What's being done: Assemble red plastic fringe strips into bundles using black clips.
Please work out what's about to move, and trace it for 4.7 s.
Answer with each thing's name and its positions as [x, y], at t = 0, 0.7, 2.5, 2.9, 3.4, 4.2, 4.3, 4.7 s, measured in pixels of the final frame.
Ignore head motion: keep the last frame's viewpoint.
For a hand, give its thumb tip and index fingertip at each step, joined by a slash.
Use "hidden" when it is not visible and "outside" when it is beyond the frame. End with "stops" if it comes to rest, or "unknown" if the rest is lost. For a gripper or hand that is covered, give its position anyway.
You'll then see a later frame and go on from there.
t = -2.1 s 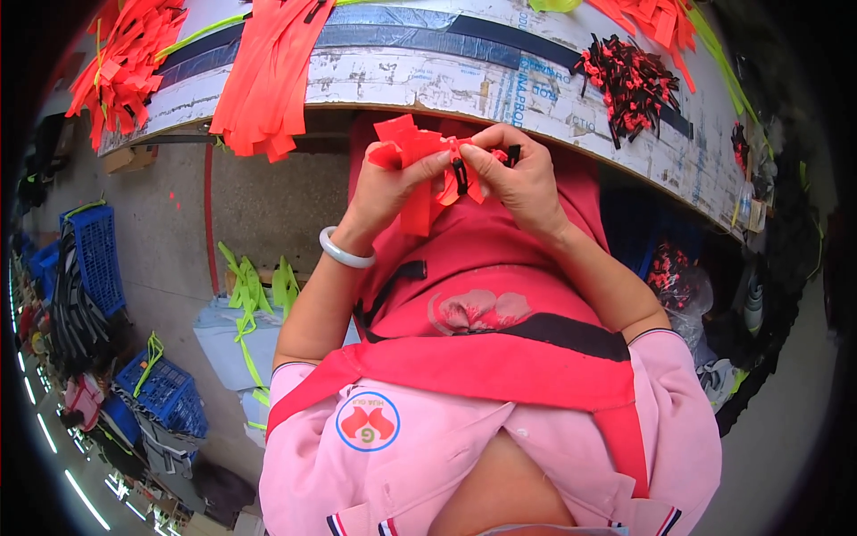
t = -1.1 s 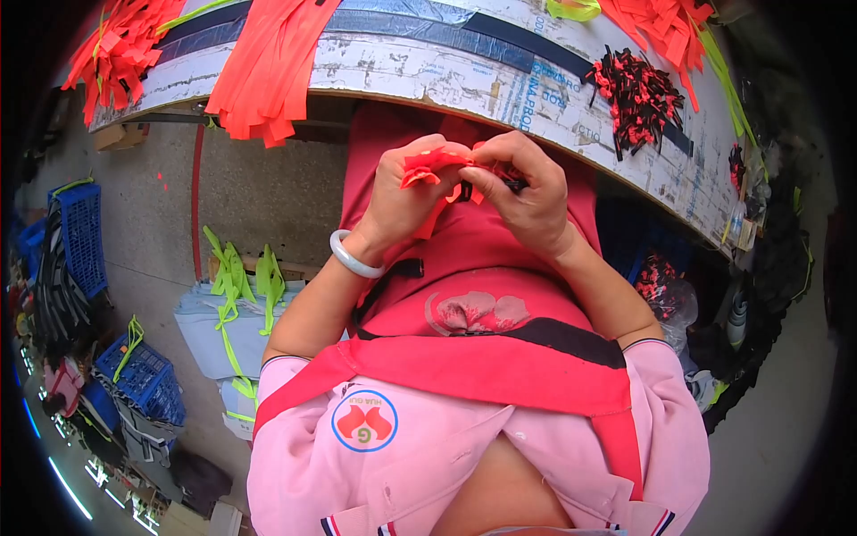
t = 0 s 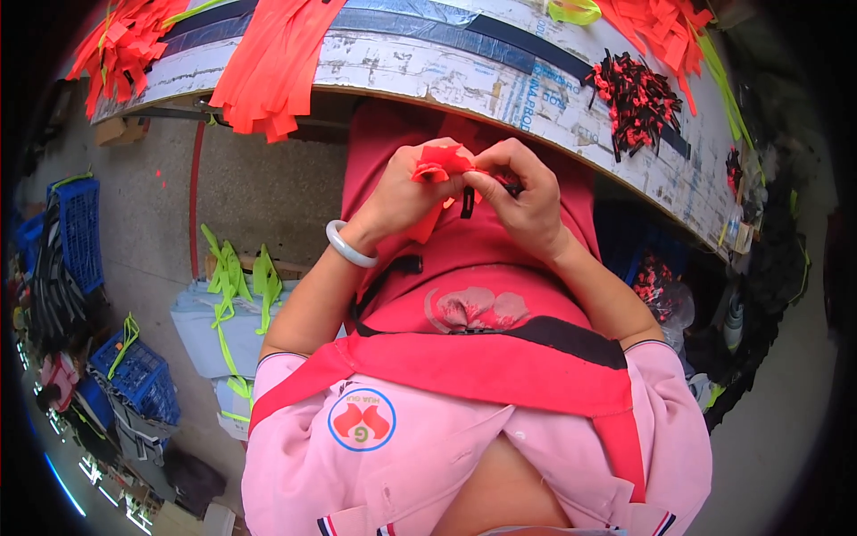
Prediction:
bunch of red strips: [433, 174] [432, 183] [473, 178] [476, 172] [454, 160] [405, 175] [408, 167] [436, 161]
red fabric strip: [466, 174] [464, 168] [496, 163] [505, 161] [488, 164] [318, 29] stops
black clip with red tip: [467, 201] [467, 196] [503, 150] [509, 152] [461, 79] outside stops
handful of black clips: [509, 184] [509, 186] [522, 138] [531, 131] [493, 185] [445, 51] [463, 80] [478, 134]
left hand: [468, 179]/[473, 173] [461, 175]/[470, 170] [492, 135]/[502, 140] [494, 135]/[497, 136] [487, 144]/[487, 140] [414, 139]/[414, 136] [425, 138]/[422, 132] [451, 152]/[453, 134]
right hand: [471, 177]/[479, 166] [471, 180]/[478, 168] [507, 126]/[509, 134] [505, 123]/[511, 131] [472, 185]/[470, 170] [403, 30]/[396, 36] [425, 68]/[416, 71] [447, 135]/[443, 112]

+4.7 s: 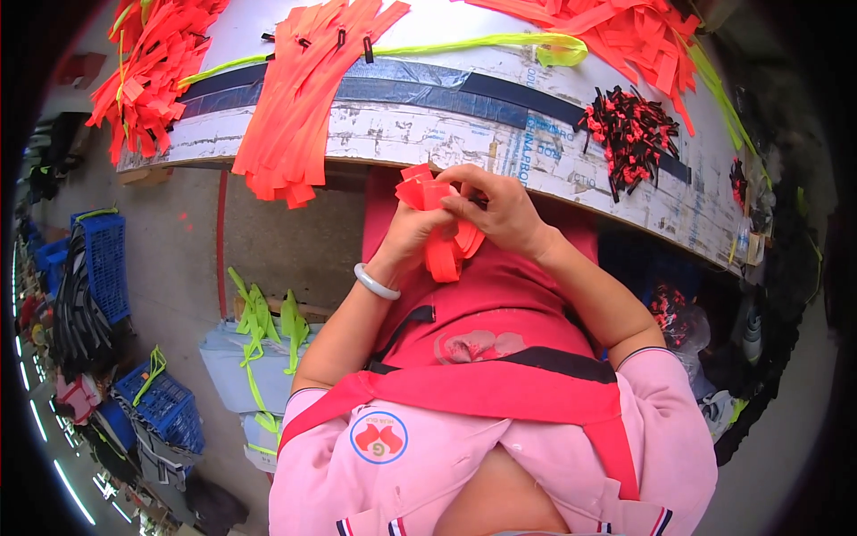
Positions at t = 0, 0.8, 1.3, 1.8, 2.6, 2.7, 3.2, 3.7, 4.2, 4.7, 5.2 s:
bunch of red strips: [439, 225] [443, 229] [452, 212] [440, 203] [456, 229] [461, 238] [447, 222] [458, 229] stops
red fabric strip: hidden hidden [476, 199] [467, 206] [469, 227] [469, 230] [468, 241] [477, 230] stops
black clip with red tip: hidden hidden hidden hidden hidden hidden [484, 210] [483, 202] [498, 210] [483, 232] [496, 233]
handful of black clips: [475, 198] [474, 211] [517, 180] [507, 189] [504, 220] [503, 226] [509, 233] [515, 241] [520, 244] [527, 248] [517, 249]
left hand: [454, 215]/[454, 198] [454, 221]/[454, 202] [464, 196]/[471, 197] [454, 187]/[458, 176] [471, 215]/[468, 212] [481, 219]/[478, 215] [469, 209]/[471, 202] [473, 219]/[474, 213] [470, 226]/[478, 217] [477, 222]/[483, 217] [479, 223]/[485, 214]
right hand: [447, 202]/[442, 180] [455, 215]/[445, 200] [485, 183]/[478, 183] [479, 186]/[477, 184] [477, 211]/[479, 215] [475, 214]/[478, 223] [475, 224]/[467, 209] [498, 187]/[482, 186] [508, 189]/[490, 188] [512, 210]/[501, 208] [497, 211]/[488, 213]

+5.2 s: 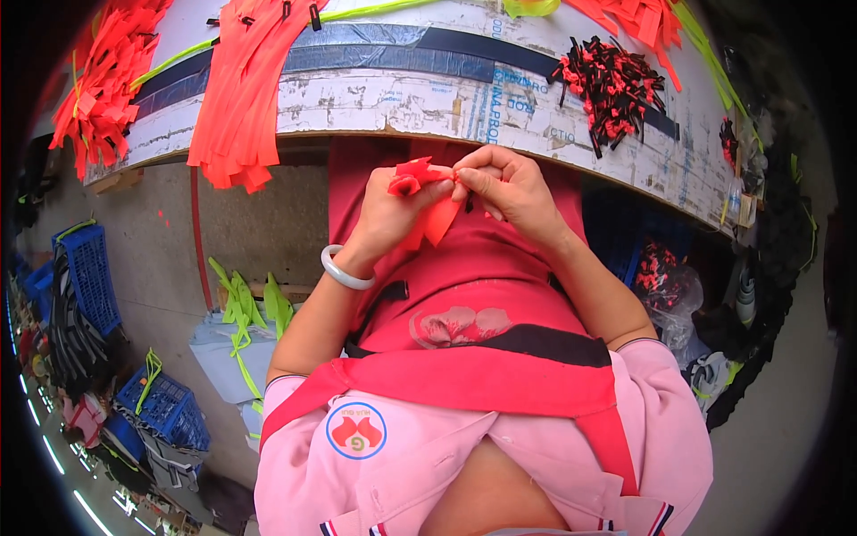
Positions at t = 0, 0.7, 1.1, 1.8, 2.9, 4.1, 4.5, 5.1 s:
bunch of red strips: [424, 198] [428, 199] [421, 195] [404, 191] [403, 195] [407, 196] [416, 197] [421, 205]
red fabric strip: [449, 194] [450, 198] [449, 189] [461, 213] [463, 218] stops
black clip with red tip: [467, 196] [478, 206] [458, 204] [444, 212] [442, 221] [449, 212] [458, 217] [450, 221]
handful of black clips: [491, 212] [502, 219] [498, 230] [499, 214] [502, 232] [493, 192] [492, 195] [494, 203]
left hand: [449, 186]/[454, 175] [455, 187]/[460, 187] [446, 180]/[450, 172] [437, 182]/[443, 181] [441, 195]/[443, 193] [444, 192]/[446, 172] [451, 199]/[453, 175] [447, 202]/[453, 192]
right hand: [466, 172]/[457, 174] [462, 172]/[464, 180] [466, 181]/[459, 188] [461, 196]/[462, 195] [461, 199]/[463, 203] [460, 190]/[459, 191] [455, 199]/[456, 189] [457, 206]/[460, 193]

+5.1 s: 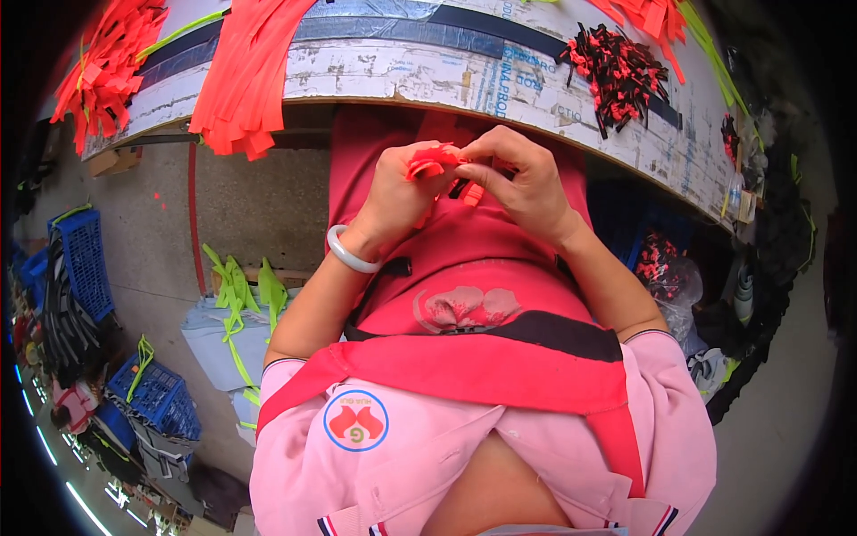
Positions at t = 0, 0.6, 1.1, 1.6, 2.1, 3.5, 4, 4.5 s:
bunch of red strips: [428, 172] [432, 163] [459, 168] [463, 167] [427, 165] [435, 158] [431, 158] [420, 160]
red fabric strip: [471, 192] [475, 193] [492, 173] [490, 167] [474, 178] [481, 180] [481, 163] [479, 181]
black clip with red tip: [458, 188] [463, 182] [482, 144] [477, 139] [448, 184] [458, 192] [478, 179] [463, 191]
left hand: [455, 170]/[461, 160] [460, 165]/[465, 164] [470, 127]/[483, 132] [473, 127]/[486, 130] [461, 148]/[466, 147] [483, 174]/[475, 166] [472, 172]/[466, 166] [470, 170]/[467, 167]
right hand: [466, 171]/[469, 158] [473, 159]/[472, 152] [486, 116]/[487, 125] [480, 108]/[487, 112] [485, 157]/[488, 151] [486, 151]/[493, 157] [483, 160]/[477, 160] [477, 168]/[477, 172]

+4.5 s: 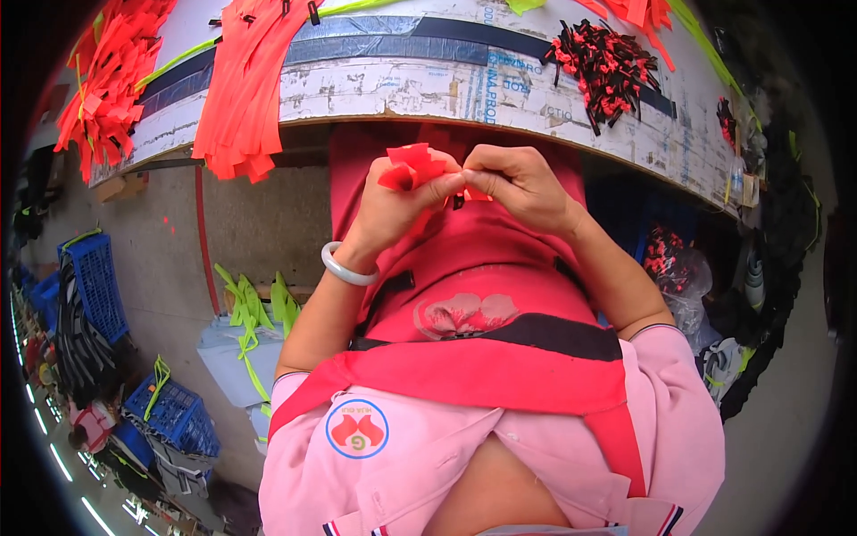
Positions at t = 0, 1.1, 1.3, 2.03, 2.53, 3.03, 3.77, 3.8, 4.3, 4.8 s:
bunch of red strips: [412, 174] [421, 188] [419, 187] [389, 195] [364, 172] [402, 163] [398, 142] [403, 146] [422, 162] [422, 176]
red fabric strip: [471, 190] [463, 193] [462, 191] [255, 36] [255, 70] stops
black clip with red tip: [458, 201] [443, 217] [409, 173] outside [286, 8] stops
left hand: [462, 180]/[459, 177] [457, 182]/[453, 189] [453, 176]/[451, 181] [366, 150]/[376, 152] [354, 121]/[365, 126] [428, 153]/[427, 142] [420, 136]/[427, 131] [414, 127]/[416, 120] [430, 152]/[427, 149] [437, 161]/[435, 162]
right hand: [468, 177]/[469, 181] [453, 204]/[453, 197] [445, 210]/[444, 201] outside [398, 193]/[391, 184] [444, 143]/[438, 141] [432, 123]/[433, 124] [433, 124]/[435, 125] [444, 136]/[444, 144] [446, 162]/[453, 164]

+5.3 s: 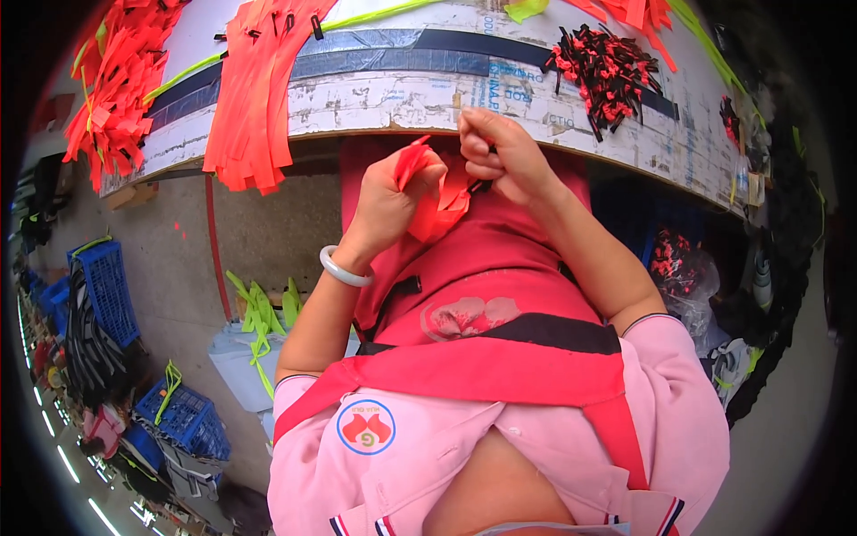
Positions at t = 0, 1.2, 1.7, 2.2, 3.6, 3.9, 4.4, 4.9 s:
bunch of red strips: [428, 192] [424, 194] [424, 198] [425, 192] [426, 196] [423, 196] [400, 181] [397, 181]
black clip with red tip: hidden [435, 159] [437, 160] [442, 164] [466, 193] [464, 193] [441, 194] [424, 203]
handful of black clips: [479, 182] [480, 206] [480, 206] [488, 199] [490, 211] [488, 211] [493, 204] [488, 176]
left hand: [444, 171]/[442, 174] [438, 168]/[446, 161] [435, 176]/[443, 166] [434, 172]/[431, 146] [440, 175]/[448, 171] [436, 173]/[444, 169] [422, 165]/[428, 156] [418, 166]/[424, 160]
right hand: [468, 114]/[465, 134] [453, 148]/[437, 159] [443, 154]/[426, 161] [448, 160]/[433, 162] [450, 158]/[446, 163] [450, 160]/[443, 161] [456, 156]/[448, 158] [447, 179]/[445, 176]

